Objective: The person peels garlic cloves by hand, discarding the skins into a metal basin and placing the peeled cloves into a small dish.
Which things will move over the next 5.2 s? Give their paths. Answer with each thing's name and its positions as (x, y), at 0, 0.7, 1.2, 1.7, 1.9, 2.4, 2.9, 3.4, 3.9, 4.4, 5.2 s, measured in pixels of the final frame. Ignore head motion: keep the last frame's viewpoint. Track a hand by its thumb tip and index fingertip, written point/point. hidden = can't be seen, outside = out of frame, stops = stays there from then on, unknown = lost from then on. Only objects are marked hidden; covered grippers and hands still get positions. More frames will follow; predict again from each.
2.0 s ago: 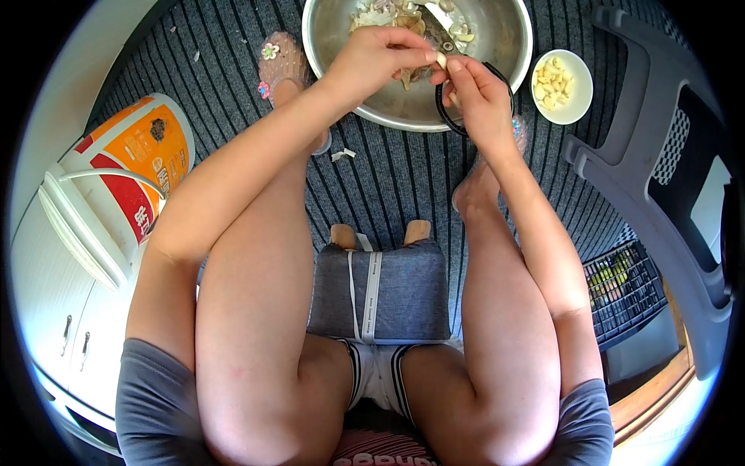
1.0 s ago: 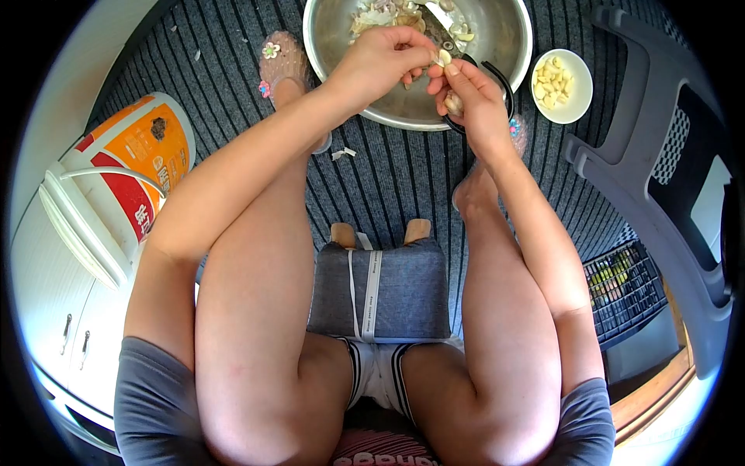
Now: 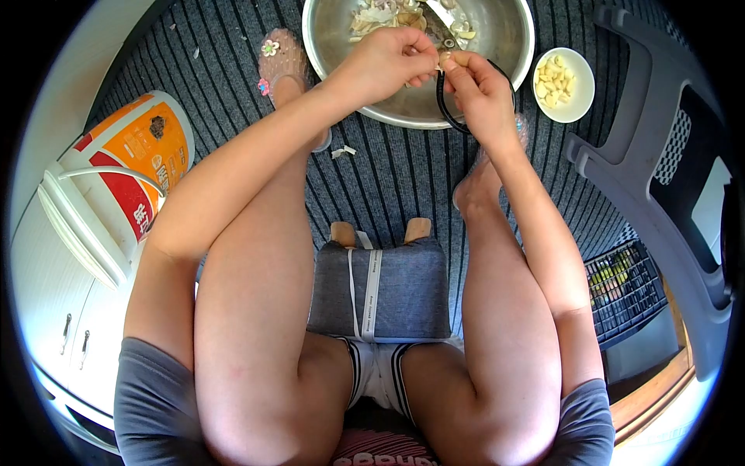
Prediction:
small garlic clove: (443, 59) (443, 61) (438, 58) (437, 58) (440, 58) (444, 64) (436, 61) (456, 58) (460, 62) hidden hidden
left hand: (434, 63)/(436, 61) (432, 69)/(430, 72) (431, 68)/(432, 73) (429, 69)/(423, 77) (431, 73)/(430, 78) (433, 58)/(436, 55) (428, 49)/(432, 55) (421, 46)/(426, 52) (449, 73)/(450, 73) (416, 79)/(402, 77) (403, 17)/(399, 11)
right hand: (446, 64)/(441, 65) (445, 65)/(441, 66) (445, 73)/(444, 57) (451, 67)/(442, 61) (444, 68)/(440, 60) (447, 76)/(446, 71) (446, 71)/(448, 65) (469, 58)/(455, 54) (476, 64)/(462, 60) (556, 79)/(557, 70) (465, 68)/(453, 57)

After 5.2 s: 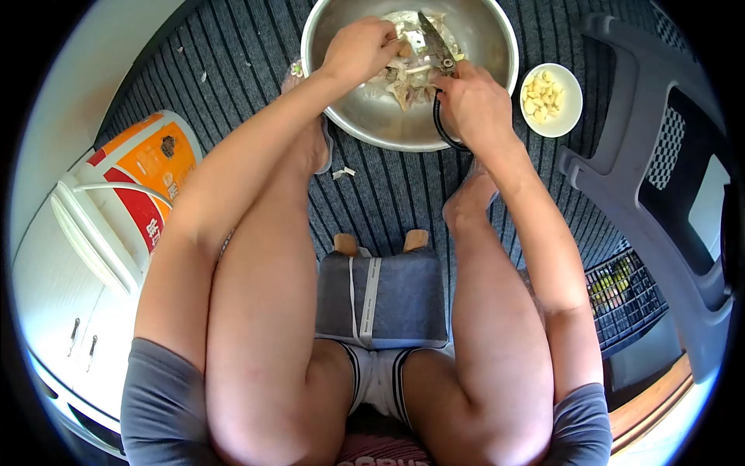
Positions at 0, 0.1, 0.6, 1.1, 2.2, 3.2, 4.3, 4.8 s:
tapered garlic clove: hidden (389, 44) (424, 69) (427, 79) (422, 90) (426, 105) (470, 73) (426, 81)
left hand: (395, 45)/(392, 38) (388, 44)/(382, 34) (419, 67)/(428, 68) (406, 64)/(420, 71) (412, 87)/(412, 93) (413, 98)/(412, 95) (393, 73)/(391, 81) (417, 78)/(419, 75)
right hand: (452, 93)/(442, 83) (456, 86)/(444, 70) (426, 81)/(435, 37) (431, 78)/(421, 67) (429, 91)/(419, 82) (431, 111)/(422, 94) (469, 79)/(468, 59) (423, 92)/(432, 79)

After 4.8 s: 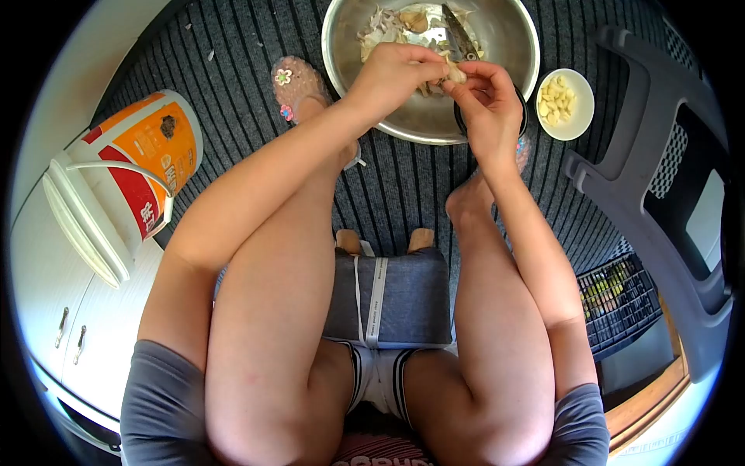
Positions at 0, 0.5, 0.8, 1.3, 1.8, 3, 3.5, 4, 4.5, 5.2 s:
tapered garlic clove: (455, 73) (452, 74) (450, 75) (450, 82) (446, 81) (453, 80) (449, 84) (459, 79) (559, 106) hidden
left hand: (448, 70)/(447, 67) (437, 73)/(435, 69) (433, 76)/(430, 73) (435, 77)/(435, 75) (430, 72)/(434, 78) (439, 80)/(434, 75) (440, 81)/(433, 72) (437, 79)/(430, 71) (424, 64)/(419, 89) (439, 81)/(444, 77)
right hand: (451, 84)/(461, 72) (463, 78)/(455, 68) (449, 83)/(439, 90) (457, 83)/(443, 105) (455, 82)/(435, 97) (458, 89)/(456, 79) (453, 94)/(450, 78) (463, 83)/(452, 76) (560, 105)/(568, 96) (441, 96)/(445, 88)

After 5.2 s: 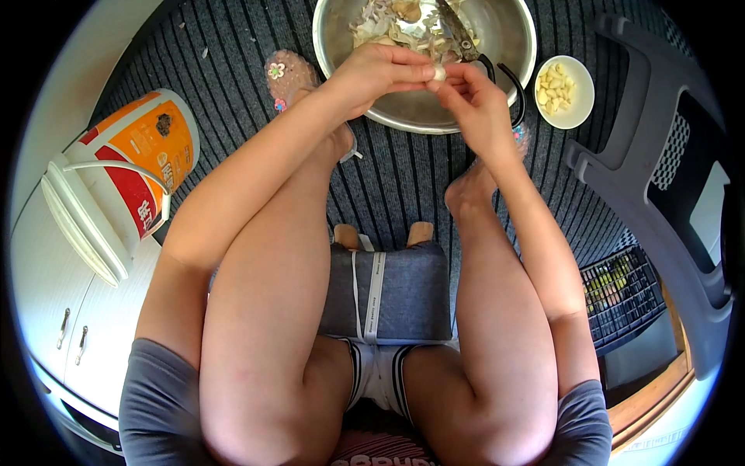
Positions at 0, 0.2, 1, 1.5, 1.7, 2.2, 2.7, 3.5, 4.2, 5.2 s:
left hand: (433, 68)/(438, 64) (436, 80)/(437, 77) (432, 74)/(435, 70) (432, 74)/(433, 71) (432, 78)/(437, 79) (430, 70)/(433, 71) stops
right hand: (435, 83)/(439, 76) (433, 90)/(441, 84) (445, 85)/(439, 70) (449, 85)/(447, 62) (451, 93)/(448, 71) (457, 77)/(446, 65) (457, 71)/(437, 62) (450, 76)/(444, 71) (441, 83)/(442, 74) (447, 94)/(446, 78)

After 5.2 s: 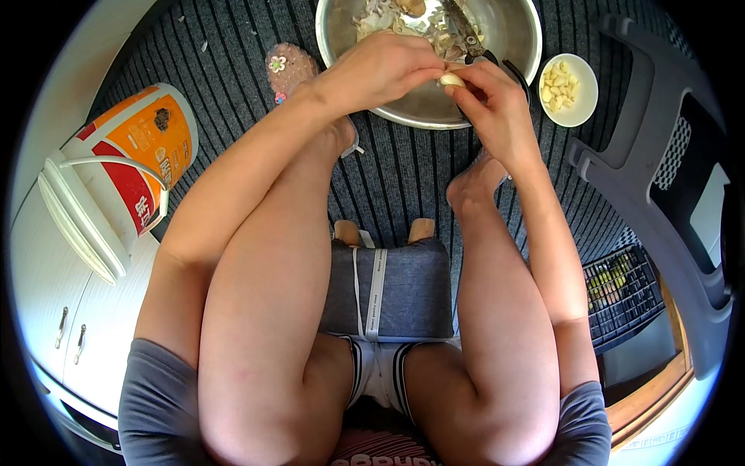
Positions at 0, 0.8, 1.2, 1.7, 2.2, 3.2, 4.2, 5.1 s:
plump garlic clove: (452, 80) (448, 78) (461, 73) (443, 77) (439, 74) (579, 96) hidden hidden
slender garlic clove: hidden hidden hidden hidden hidden (406, 66) (443, 69) (441, 80)
left hand: (435, 76)/(437, 68) (433, 73)/(433, 74) (421, 67)/(421, 71) (444, 64)/(438, 61) (431, 60)/(432, 61) (411, 58)/(424, 48) (438, 63)/(441, 55) (432, 72)/(437, 70)
right hand: (453, 89)/(452, 72) (451, 83)/(451, 70) (470, 82)/(468, 53) (451, 89)/(446, 65) (443, 84)/(447, 69) (570, 89)/(581, 76) (449, 80)/(446, 69) (455, 87)/(451, 75)

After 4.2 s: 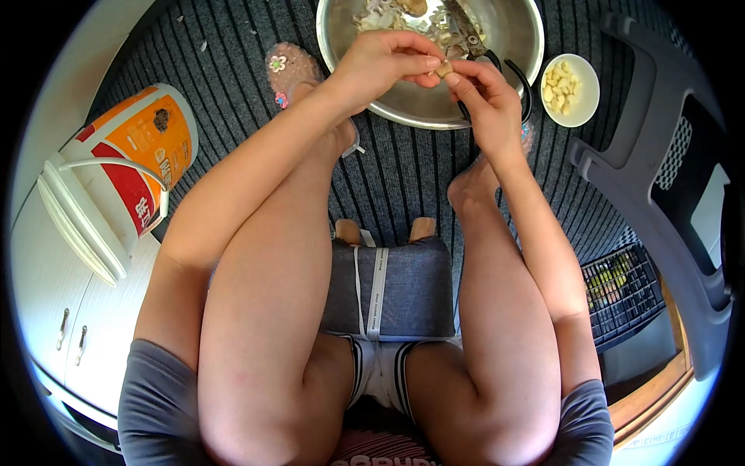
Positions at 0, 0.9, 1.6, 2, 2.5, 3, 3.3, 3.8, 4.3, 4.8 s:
slender garlic clove: (443, 69) (441, 80) (441, 64) (458, 63) (455, 64) (447, 63) (448, 63) (457, 67) hidden hidden
left hand: (439, 62)/(442, 55) (432, 72)/(438, 69) (437, 61)/(443, 62) (430, 55)/(433, 52) (450, 77)/(452, 66) (439, 55)/(440, 63) (440, 58)/(436, 59) (434, 52)/(437, 54) (413, 54)/(423, 43) (424, 79)/(422, 74)
right hand: (450, 80)/(447, 69) (456, 87)/(452, 75) (455, 66)/(442, 57) (469, 61)/(451, 54) (459, 64)/(453, 68) (458, 63)/(452, 62) (455, 64)/(453, 58) (462, 67)/(458, 54) (586, 105)/(590, 89) (487, 73)/(482, 58)

